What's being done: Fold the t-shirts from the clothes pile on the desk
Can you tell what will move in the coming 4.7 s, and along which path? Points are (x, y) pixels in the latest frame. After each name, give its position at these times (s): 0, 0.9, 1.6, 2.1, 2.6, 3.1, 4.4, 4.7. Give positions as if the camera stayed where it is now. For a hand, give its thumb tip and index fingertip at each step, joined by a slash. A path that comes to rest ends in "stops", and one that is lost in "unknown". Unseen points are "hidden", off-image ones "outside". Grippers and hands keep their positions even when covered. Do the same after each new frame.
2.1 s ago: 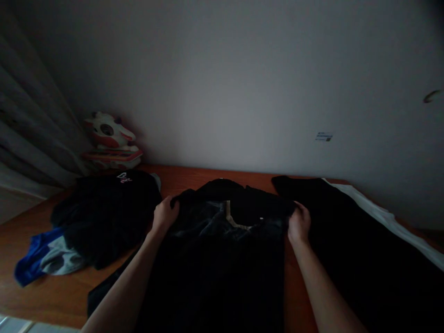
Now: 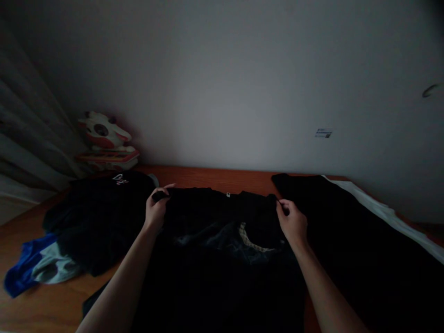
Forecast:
dark t-shirt with patterned band and pocket: (222, 268) (224, 274) (224, 274) (219, 272) (218, 245) (225, 231) (225, 259) (231, 243)
left hand: (171, 195)/(167, 195) (191, 215)/(191, 212) (182, 212)/(191, 205) (190, 217)/(194, 216) (193, 168)/(193, 161) (185, 244)/(186, 229) unknown
right hand: (278, 204)/(278, 203) (266, 213)/(267, 214) (268, 215)/(268, 212) (282, 229)/(275, 213) (267, 178)/(267, 168) (270, 238)/(270, 228) (377, 321)/(376, 324) (345, 262)/(336, 252)

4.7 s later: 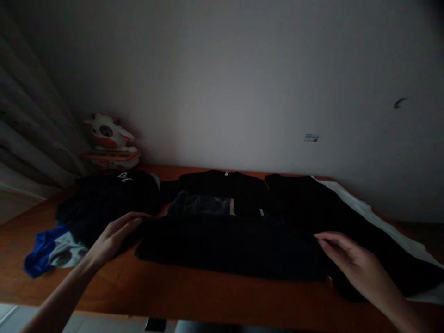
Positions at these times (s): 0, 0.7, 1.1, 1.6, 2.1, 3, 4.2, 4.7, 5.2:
dark t-shirt with patterned band and pocket: (225, 231) (221, 245) stops
right hand: (319, 244)/(314, 238) (304, 288)/(297, 274) (269, 219)/(268, 207) (295, 195)/(292, 196) (297, 199)/(300, 196) (275, 224)/(268, 203) (264, 221)/(261, 224) (271, 215)/(266, 212) (265, 213)/(261, 213)

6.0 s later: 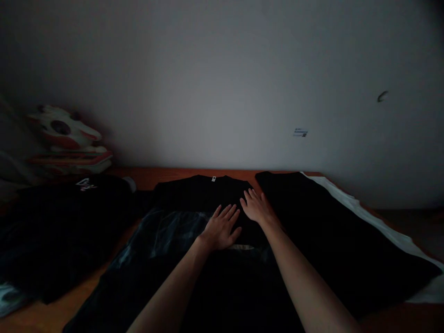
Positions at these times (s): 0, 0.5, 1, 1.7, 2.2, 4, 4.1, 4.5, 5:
left hand: (241, 229)/(241, 212) (223, 204)/(226, 199) unknown
right hand: (242, 198)/(245, 191) (238, 203)/(238, 197) (239, 203)/(238, 201) (239, 204)/(237, 203) (239, 204)/(236, 203) (203, 207)/(206, 215) (204, 208)/(206, 215) (208, 211)/(206, 204) (211, 211)/(206, 207)

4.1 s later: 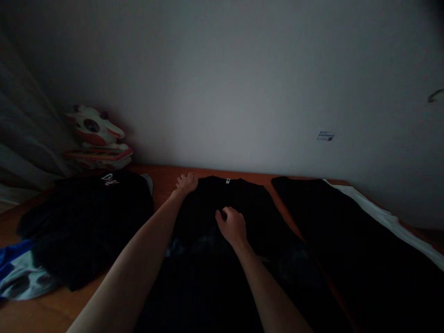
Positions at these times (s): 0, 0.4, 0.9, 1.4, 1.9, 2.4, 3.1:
left hand: (197, 177)/(194, 174) (204, 194)/(201, 186) (209, 203)/(203, 192) (212, 222)/(210, 207) (202, 235)/(205, 220) (168, 288)/(181, 255) (106, 309)/(151, 264)
right hand: (218, 211)/(220, 219) (222, 214)/(220, 207) (225, 215)/(221, 210) (224, 208)/(223, 206) (251, 221)/(247, 218) (276, 273)/(269, 258) outside/(331, 308)

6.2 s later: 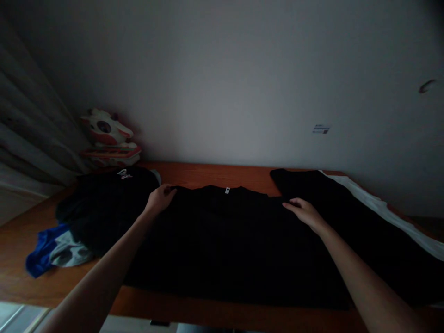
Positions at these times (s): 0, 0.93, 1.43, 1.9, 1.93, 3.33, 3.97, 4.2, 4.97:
dark t-shirt with patterned band and pocket: (228, 240) (227, 231) (228, 240) (226, 239) (226, 239) (222, 245) (222, 242) (222, 243) (223, 250)
right hand: (283, 203)/(286, 204) (318, 260)/(322, 271) (324, 278)/(333, 280) (268, 267)/(272, 240) (270, 269)/(274, 241) (257, 211)/(261, 200) (262, 207)/(268, 199) (263, 207)/(268, 200) (271, 210)/(277, 205)

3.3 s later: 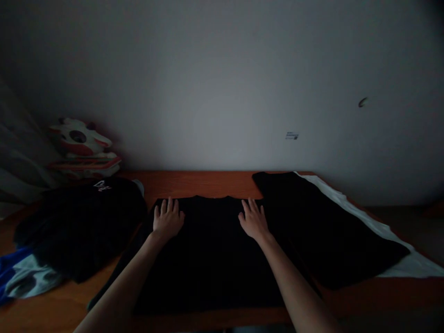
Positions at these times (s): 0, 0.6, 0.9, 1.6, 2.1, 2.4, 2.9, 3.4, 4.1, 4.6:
dark t-shirt with patterned band and pocket: (208, 250) (208, 247) (208, 248) (209, 255) (210, 255) (208, 253) (218, 246) (314, 207) (320, 224) (320, 224)
left hand: (180, 214)/(175, 204) (170, 209)/(167, 205) (169, 210)/(166, 206) (170, 209)/(162, 208) (171, 209)/(165, 209) (170, 210)/(168, 209) (176, 200)/(175, 196) (278, 143)/(272, 133) (212, 216)/(216, 215) (196, 215)/(200, 211)
right hand: (241, 213)/(244, 202) (245, 209)/(251, 201) (247, 209)/(251, 202) (254, 211)/(259, 206) (249, 211)/(255, 210) (251, 212)/(255, 210) (262, 216)/(262, 215) (364, 206)/(371, 209) (254, 211)/(253, 211) (235, 207)/(235, 211)

